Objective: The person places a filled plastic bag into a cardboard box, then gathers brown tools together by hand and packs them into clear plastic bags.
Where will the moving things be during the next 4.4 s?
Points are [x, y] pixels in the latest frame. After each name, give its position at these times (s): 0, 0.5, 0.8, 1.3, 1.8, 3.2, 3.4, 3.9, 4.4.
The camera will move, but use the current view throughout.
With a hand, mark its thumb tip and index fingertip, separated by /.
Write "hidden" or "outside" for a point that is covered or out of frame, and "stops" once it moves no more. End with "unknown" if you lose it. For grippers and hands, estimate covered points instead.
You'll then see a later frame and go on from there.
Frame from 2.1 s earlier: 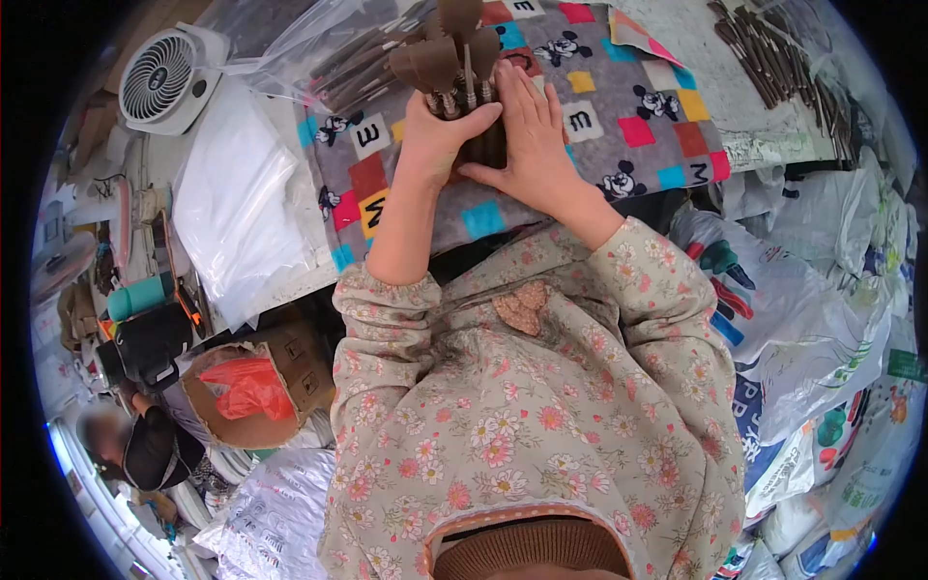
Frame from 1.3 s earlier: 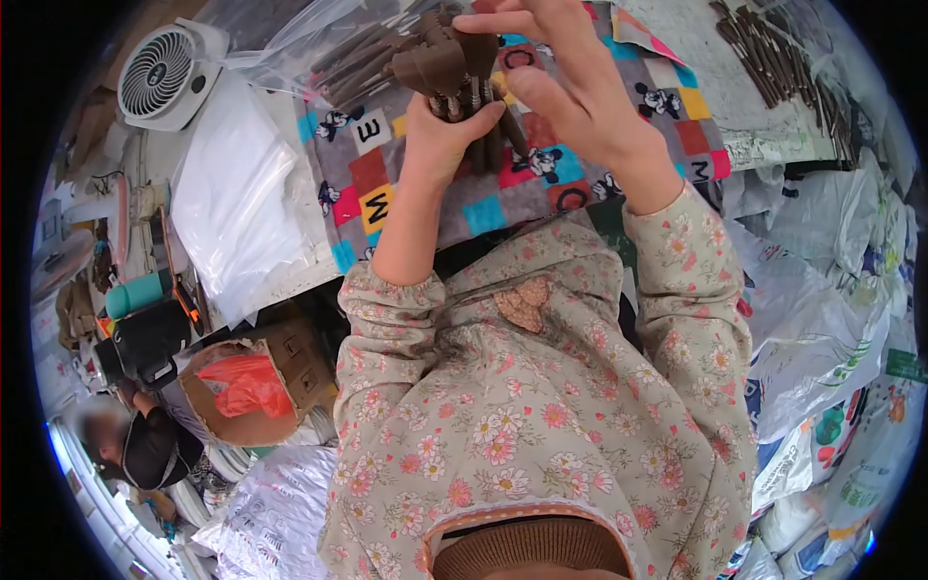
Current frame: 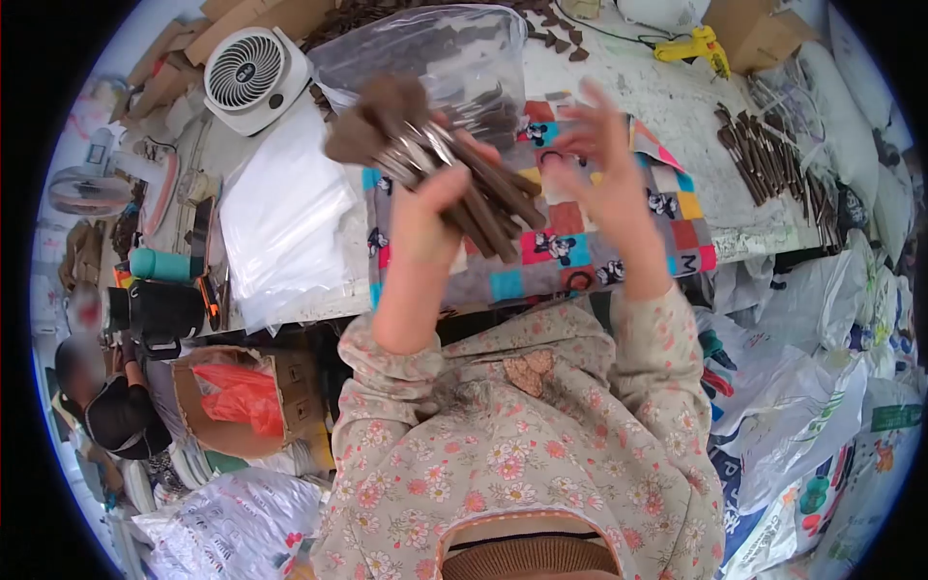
bundle of brown tools: [432, 159] [493, 99] [469, 99] [447, 110] hidden hidden hidden hidden hidden
clear plastic bag of brown tools: [435, 72] [414, 85] [458, 98] [443, 95] [445, 98] [478, 237] [491, 232] [509, 185] [528, 178]
left hand: [458, 170]/[446, 123] [443, 66]/[487, 52] [438, 82]/[471, 62] [417, 89]/[446, 59] [444, 89]/[462, 87] [542, 249]/[522, 219] [491, 222]/[494, 160] [382, 151]/[351, 98] [415, 125]/[431, 105]
right hand: [542, 169]/[586, 87] [528, 27]/[506, 37] [564, 42]/[545, 45] [530, 32]/[512, 29] [545, 32]/[529, 33] [557, 173]/[520, 161] [607, 149]/[591, 128] [622, 111]/[641, 108] [653, 140]/[679, 90]

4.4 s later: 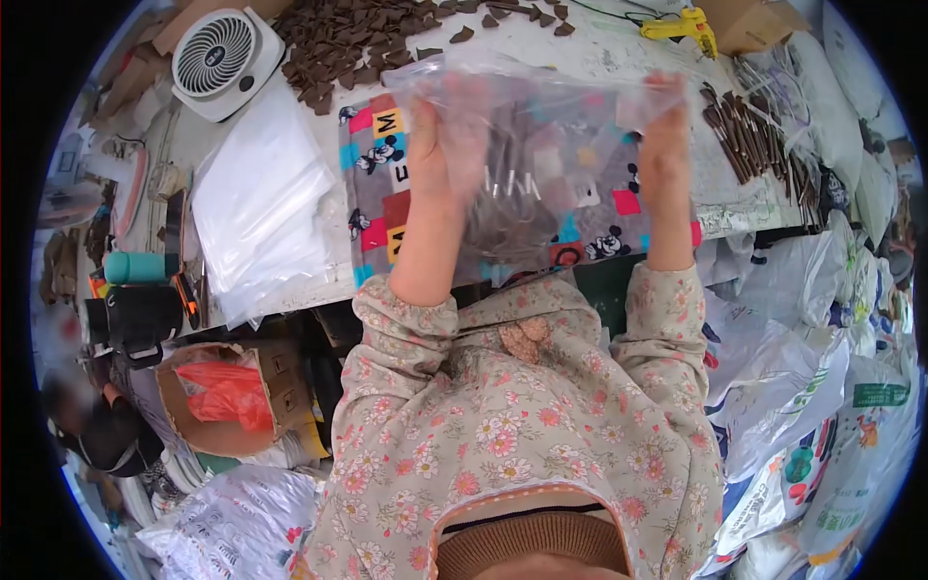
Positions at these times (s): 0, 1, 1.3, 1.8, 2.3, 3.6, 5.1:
clear plastic bag of brown tools: [529, 162] [502, 187] [510, 185] [443, 132] [423, 142] [414, 121] [414, 121]
left hand: [408, 106]/[426, 85] [400, 128]/[431, 142] [412, 111]/[452, 127] [448, 7]/[462, 34] [499, 211]/[486, 198] [295, 194]/[286, 182] [236, 117]/[246, 107]
right hand: [654, 129]/[682, 81] [546, 134]/[557, 122] [571, 139]/[572, 123] [462, 139]/[519, 109] [438, 185]/[421, 176] [474, 210]/[467, 186] [451, 235]/[442, 228]

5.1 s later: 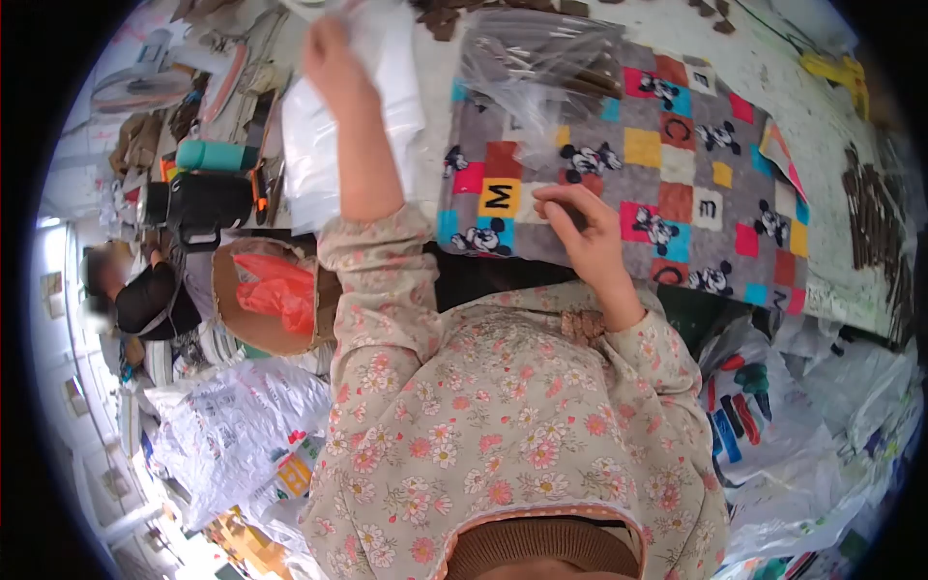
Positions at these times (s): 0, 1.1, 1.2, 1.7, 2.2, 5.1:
clear plastic bag of brown tools: [539, 70] [545, 76] [540, 76] [540, 76] [538, 96] [453, 63]
clear plastic bag: [362, 94] [701, 140] stops
left hand: [328, 24]/[343, 14] [532, 140]/[524, 118] [513, 139]/[508, 127] [532, 123]/[469, 89] [480, 110]/[468, 97] [130, 462]/[125, 461]
right hand: [551, 208]/[543, 197] [532, 160]/[542, 133] [518, 166]/[529, 140] [528, 150]/[541, 110] [534, 164]/[551, 129] [556, 198]/[530, 167]

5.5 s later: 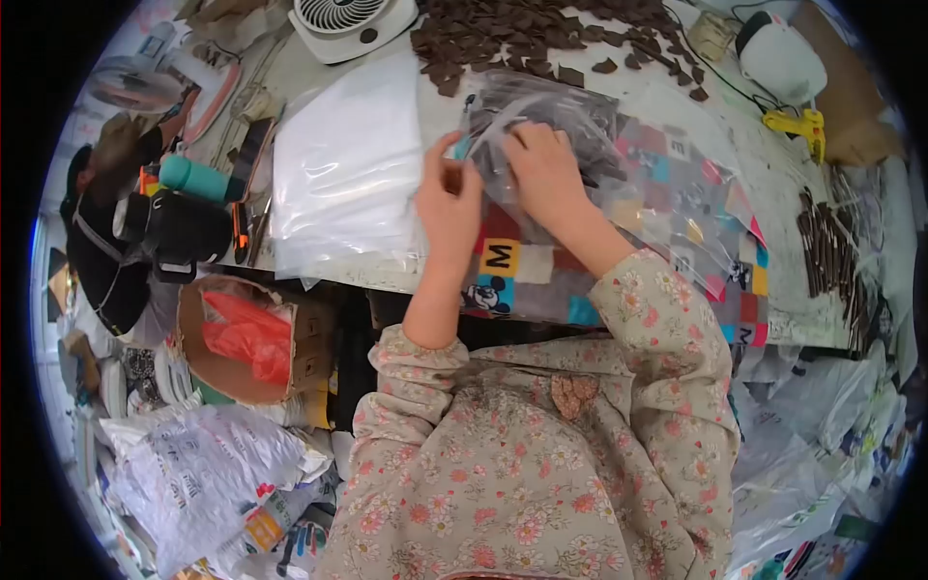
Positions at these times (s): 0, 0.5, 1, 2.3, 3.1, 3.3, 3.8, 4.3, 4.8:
bundle of brown tools: hidden hidden [533, 152] [528, 179] [570, 267] [584, 242] [554, 219] [526, 226] [650, 321]
clear plastic bag: [674, 203] [674, 203] [674, 203] [674, 203] [674, 203] [674, 203] [674, 203] [680, 205] [689, 226]
left hand: [486, 168]/[452, 134] [502, 183]/[486, 162] [483, 201]/[476, 192] [452, 194]/[448, 190] [527, 293]/[490, 213] [562, 292]/[556, 213] [575, 256]/[570, 207] [559, 250]/[542, 207] [644, 362]/[665, 303]
right hand: [517, 170]/[504, 140] [499, 203]/[490, 170] [505, 182]/[493, 125] [506, 197]/[503, 169] [527, 297]/[532, 241] [537, 285]/[562, 214] [536, 272]/[579, 182] [680, 267]/[686, 252] [682, 295]/[680, 298]

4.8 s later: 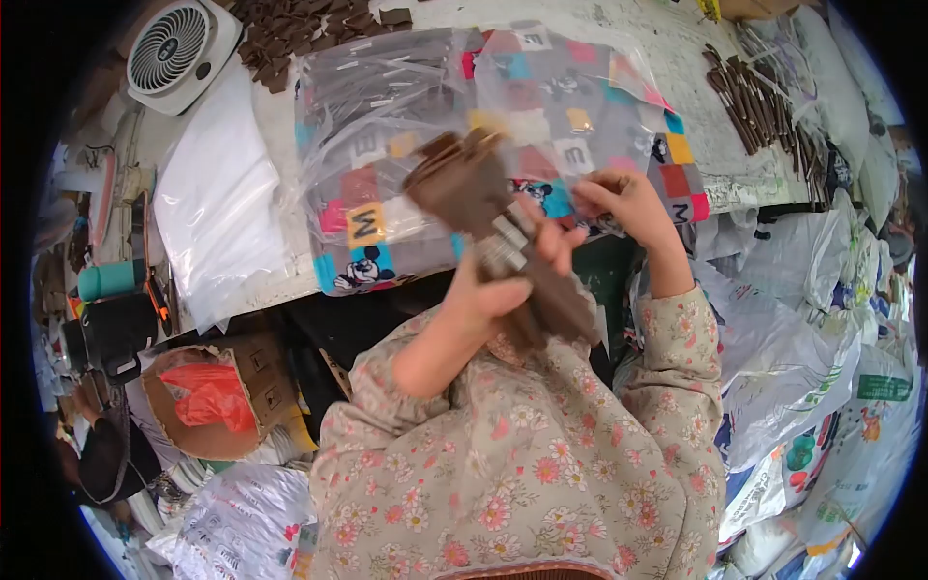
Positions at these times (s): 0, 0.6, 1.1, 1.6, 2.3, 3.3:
bundle of brown tools: [500, 235] [534, 181] [546, 154] [530, 105] [578, 62] [578, 62]
clear plastic bag: [568, 113] [601, 113] [562, 163] [546, 173] [579, 80] [579, 80]
left hand: [519, 287]/[533, 205] [555, 198]/[545, 165] [554, 151]/[578, 156] [576, 101]/[556, 93] [374, 193]/[383, 179] [378, 146]/[384, 126]
right hand: [579, 189]/[581, 193] [661, 138]/[653, 136] [611, 320]/[614, 314] [564, 338]/[562, 330] [414, 194]/[425, 135] [437, 194]/[431, 189]

